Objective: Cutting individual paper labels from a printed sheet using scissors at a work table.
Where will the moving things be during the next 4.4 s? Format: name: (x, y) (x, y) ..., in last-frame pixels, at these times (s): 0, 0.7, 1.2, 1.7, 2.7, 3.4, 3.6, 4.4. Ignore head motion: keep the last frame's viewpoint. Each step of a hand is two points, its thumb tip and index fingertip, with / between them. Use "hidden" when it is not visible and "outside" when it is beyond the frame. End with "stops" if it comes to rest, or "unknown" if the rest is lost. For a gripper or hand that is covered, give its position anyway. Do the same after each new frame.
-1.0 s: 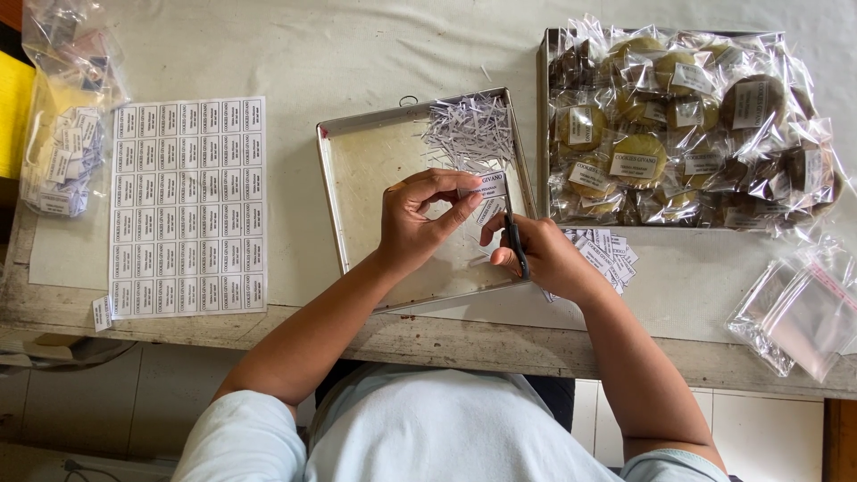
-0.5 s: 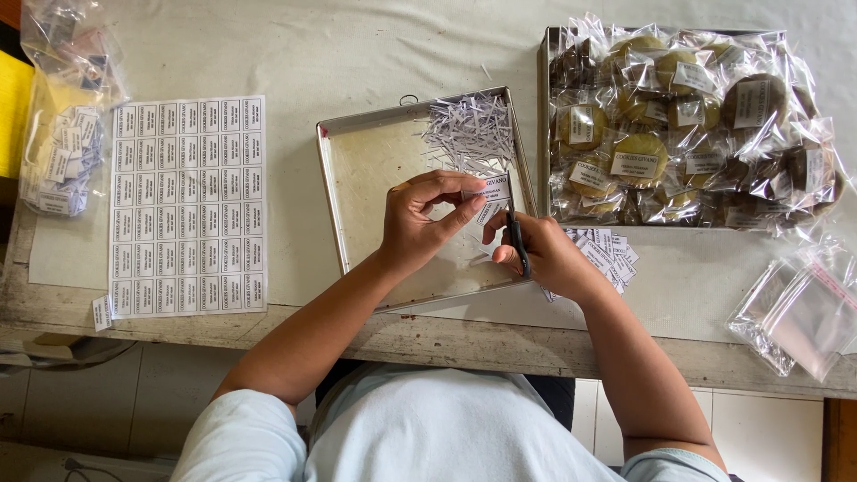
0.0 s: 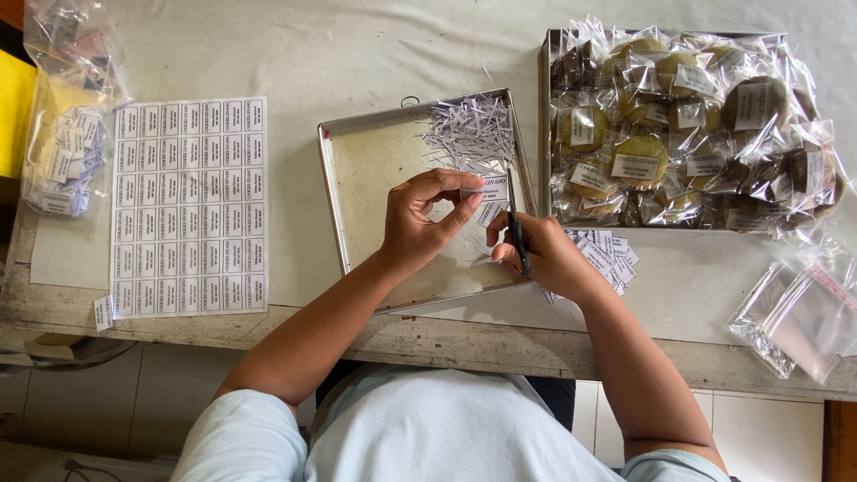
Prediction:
black-handled scissors: (514, 225) (549, 213) (499, 233) (502, 234) (503, 233) stops
small white printed paper label: (491, 195) (496, 197) (480, 175) (482, 178) stops
left hand: (481, 200)/(483, 189) (491, 214)/(480, 207) (477, 198)/(478, 185) (481, 200)/(479, 186) (482, 202)/(480, 187) stops
right hand: (487, 256)/(490, 244) (495, 218)/(501, 219) (476, 268)/(472, 243) (482, 270)/(475, 241) (483, 269)/(477, 238) (484, 268)/(478, 240) stops

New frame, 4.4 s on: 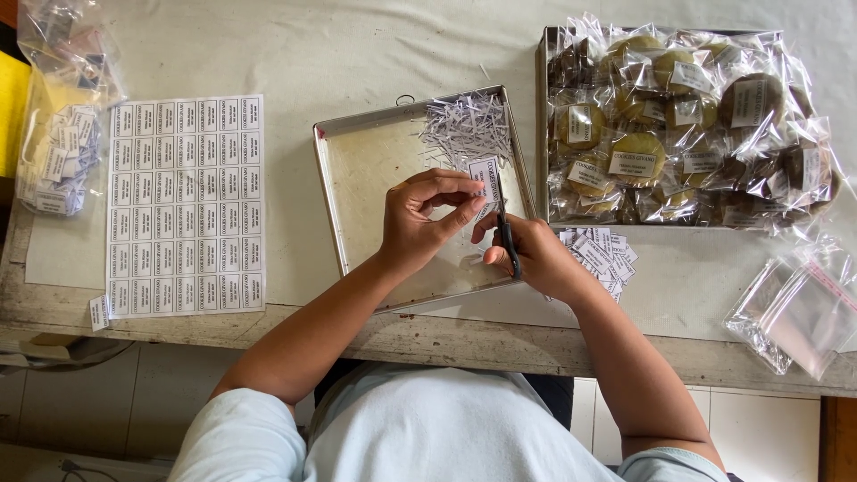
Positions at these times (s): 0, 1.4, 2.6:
left hand: (481, 205)/(481, 188) (490, 213)/(489, 199) (465, 185)/(464, 178)

